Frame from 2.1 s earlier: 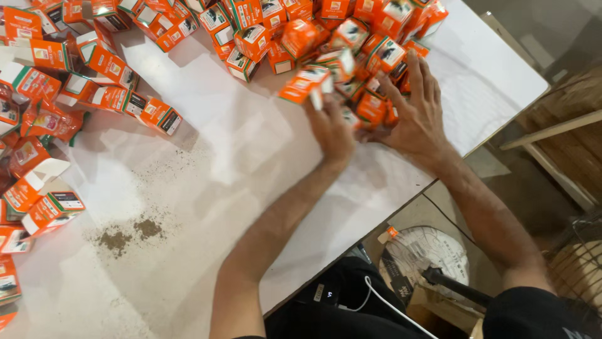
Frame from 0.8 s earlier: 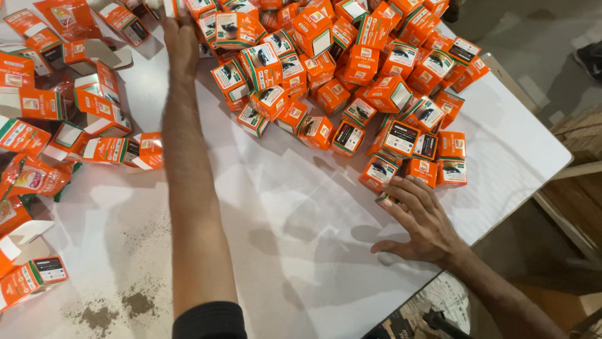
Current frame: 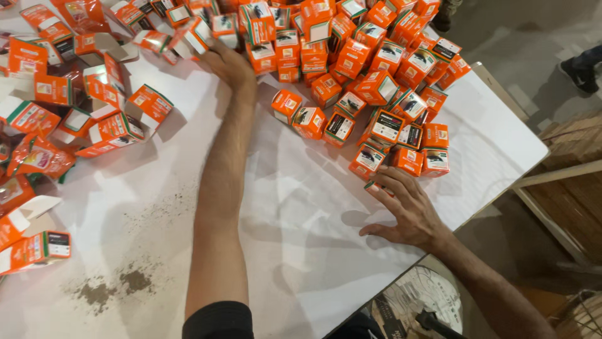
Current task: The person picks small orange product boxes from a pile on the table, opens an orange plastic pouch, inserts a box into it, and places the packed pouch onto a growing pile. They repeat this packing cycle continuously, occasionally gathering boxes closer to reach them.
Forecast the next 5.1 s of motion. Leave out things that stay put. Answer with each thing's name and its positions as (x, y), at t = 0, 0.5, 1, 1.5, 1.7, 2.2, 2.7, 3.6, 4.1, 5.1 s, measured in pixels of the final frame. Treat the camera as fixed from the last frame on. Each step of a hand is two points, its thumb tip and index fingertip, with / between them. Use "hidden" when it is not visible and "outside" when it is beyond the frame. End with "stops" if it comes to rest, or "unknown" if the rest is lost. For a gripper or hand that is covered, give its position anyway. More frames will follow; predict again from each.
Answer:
small orange box: hidden (181, 55) (218, 206) (211, 206) (207, 201) (210, 213) (204, 215) (202, 215) (208, 215) (261, 96)
small orange box: hidden hidden (87, 165) (87, 165) (87, 165) (87, 165) (87, 165) (87, 165) (87, 165) (162, 137)
orange plastic pouch: hidden hidden hidden hidden hidden (170, 215) (191, 205) hidden hidden hidden
left hand: (197, 27)/(189, 23) (206, 68)/(185, 48) (208, 196)/(202, 181) (77, 143)/(18, 114) (102, 150)/(65, 136) (186, 222)/(163, 227) (202, 214)/(197, 206) (189, 205)/(189, 201) (207, 229)/(199, 216) (160, 151)/(145, 150)
right hand: (360, 231)/(372, 188) (359, 224)/(373, 195) (243, 206)/(226, 180) (212, 224)/(203, 187) (214, 217)/(205, 183) (213, 228)/(202, 199) (213, 229)/(199, 191) (218, 223)/(199, 207) (215, 224)/(212, 195) (227, 186)/(231, 140)

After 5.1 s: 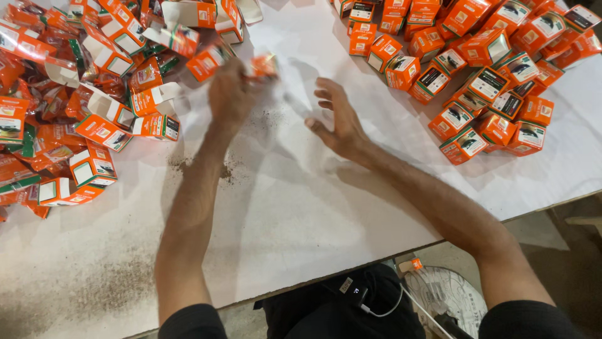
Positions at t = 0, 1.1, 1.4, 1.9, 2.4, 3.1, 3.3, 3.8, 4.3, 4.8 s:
small orange box: (262, 68) (295, 139) (300, 148) (297, 149) (291, 150) (291, 151) (295, 149) (289, 144) (365, 62) (365, 62)
small orange box: (209, 62) (234, 78) (234, 78) (234, 78) (234, 78) (234, 78) (234, 78) (234, 78) (307, 110) (300, 118)
orange plastic pouch: hidden (257, 137) (293, 140) (294, 143) hidden hidden hidden hidden hidden hidden
left hand: (254, 83)/(242, 79) (267, 141)/(252, 141) (288, 151)/(294, 142) (294, 144)/(290, 141) (285, 138)/(290, 125) (284, 151)/(289, 136) (287, 157)/(287, 145) (284, 165)/(290, 151) (285, 128)/(295, 100) (195, 71)/(181, 61)
right hand: (308, 122)/(322, 81) (308, 142)/(299, 117) (312, 148)/(297, 119) (293, 165)/(296, 127) (293, 163)/(303, 128) (294, 164)/(299, 140) (295, 161)/(300, 133) (299, 162)/(296, 151) (303, 131)/(318, 88) (301, 141)/(308, 97)

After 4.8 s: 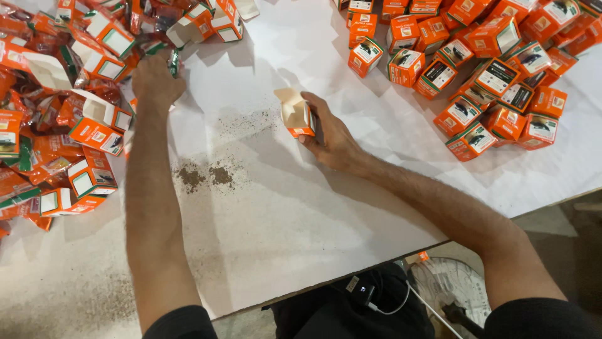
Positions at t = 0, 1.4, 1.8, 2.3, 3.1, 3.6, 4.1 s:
small orange box: (298, 117) (288, 133) (286, 134) (294, 135) (318, 86) (405, 3) (405, 3)
small orange box: (226, 21) (226, 21) (226, 21) (226, 21) (226, 21) (301, 94) (310, 86)
orange plastic pouch: (165, 58) (287, 128) (282, 132) hidden hidden hidden hidden
left hand: (188, 70)/(173, 60) (285, 128)/(276, 118) (271, 132)/(279, 123) (294, 146)/(292, 127) (268, 125)/(264, 110) (300, 96)/(299, 89) (181, 51)/(150, 20)
right hand: (300, 139)/(306, 94) (297, 149)/(296, 108) (299, 150)/(289, 127) (297, 147)/(302, 125) (321, 113)/(321, 91) (302, 133)/(316, 76) (303, 123)/(313, 89)

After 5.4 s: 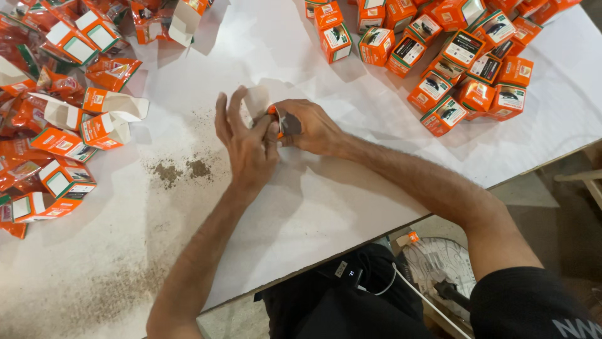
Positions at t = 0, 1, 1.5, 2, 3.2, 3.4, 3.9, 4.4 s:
small orange box: (285, 123) (271, 125) (276, 122) (271, 107) hidden hidden hidden hidden
small orange box: (188, 14) (188, 14) (188, 14) (188, 14) (271, 101) (269, 115) (274, 120) (266, 120)
orange plastic pouch: hidden hidden hidden hidden (212, 84) (214, 113) (267, 111) (268, 116)
left hand: (274, 127)/(271, 116) (262, 113)/(263, 102) (267, 131)/(268, 123) (263, 131)/(255, 108) (211, 84)/(205, 75) (225, 125)/(213, 121) (272, 122)/(273, 117) (263, 114)/(264, 110)
right hand: (276, 146)/(269, 110) (279, 139)/(274, 121) (275, 140)/(276, 106) (284, 118)/(280, 102) (279, 124)/(280, 90) (273, 137)/(273, 105) (274, 141)/(271, 106) (275, 139)/(272, 97)

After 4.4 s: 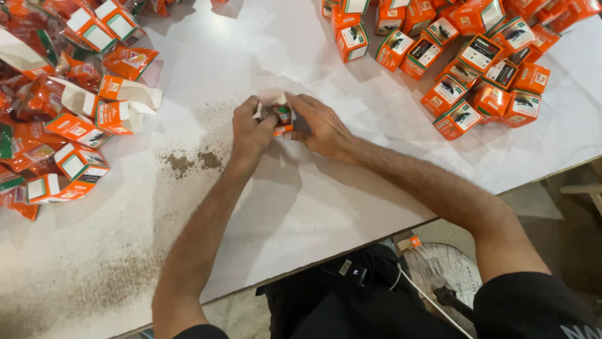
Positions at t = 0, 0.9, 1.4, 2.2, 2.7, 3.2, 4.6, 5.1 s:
small orange box: (280, 119) (286, 116) (284, 115) (374, 25) stops
small orange box: (119, 117) (119, 117) (119, 117) (133, 122) (238, 125) (275, 119) (275, 124) (269, 126)
small orange box: (124, 90) (124, 90) (124, 90) (124, 90) (214, 70) (227, 75) stops
orange plastic pouch: (130, 61) (130, 61) (130, 61) (130, 61) (130, 61) (139, 49) (268, 122) (266, 123)
left hand: (275, 112)/(276, 108) (286, 130)/(285, 111) (285, 131)/(284, 125) (131, 101)/(89, 91) (232, 116)/(203, 81) (150, 71)/(134, 34) (260, 116)/(242, 92) (265, 126)/(265, 114)
right hand: (286, 138)/(285, 96) (286, 130)/(293, 103) (288, 132)/(287, 113) (279, 141)/(274, 93) (273, 147)/(272, 92) (281, 138)/(275, 88) (280, 141)/(276, 81) (287, 139)/(271, 115)

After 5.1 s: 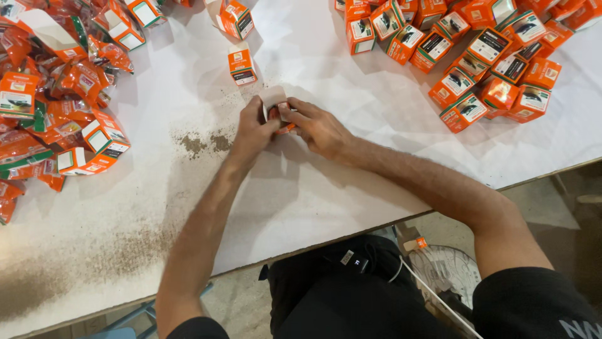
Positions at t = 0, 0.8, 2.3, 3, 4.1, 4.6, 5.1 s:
small orange box: (281, 117) (289, 116) (325, 34) stops
small orange box: (242, 66) (242, 66) (301, 86) (289, 101) (290, 110) (293, 114) (284, 117)
orange plastic pouch: hidden hidden hidden (220, 76) (189, 99) stops
left hand: (278, 118)/(277, 106) (284, 125)/(282, 116) outside (223, 88)/(212, 58) (291, 118)/(291, 109) (284, 111)/(285, 108) (266, 108)/(269, 101)
right hand: (298, 131)/(283, 107) (293, 130)/(293, 104) (310, 119)/(314, 82) (297, 124)/(298, 88) (294, 134)/(290, 98) (293, 133)/(289, 96) (294, 131)/(285, 108)

